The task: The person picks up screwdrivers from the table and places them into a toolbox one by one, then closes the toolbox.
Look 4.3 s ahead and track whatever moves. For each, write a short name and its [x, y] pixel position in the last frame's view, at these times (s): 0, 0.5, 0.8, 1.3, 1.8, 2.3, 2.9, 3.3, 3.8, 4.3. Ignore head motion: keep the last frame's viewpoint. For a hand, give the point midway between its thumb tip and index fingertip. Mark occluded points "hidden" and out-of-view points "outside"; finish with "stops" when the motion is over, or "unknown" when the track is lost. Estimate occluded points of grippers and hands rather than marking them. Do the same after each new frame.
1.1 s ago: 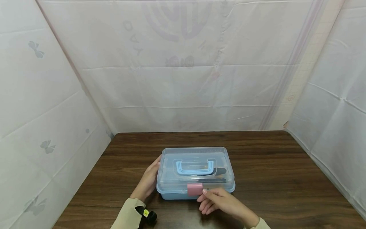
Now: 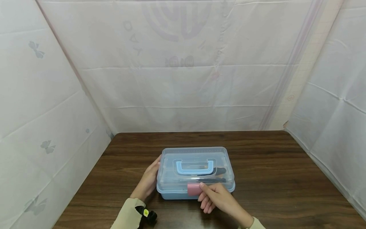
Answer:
right hand: [195, 195] [196, 198] [195, 199] [195, 199] [194, 202] [192, 205] stops

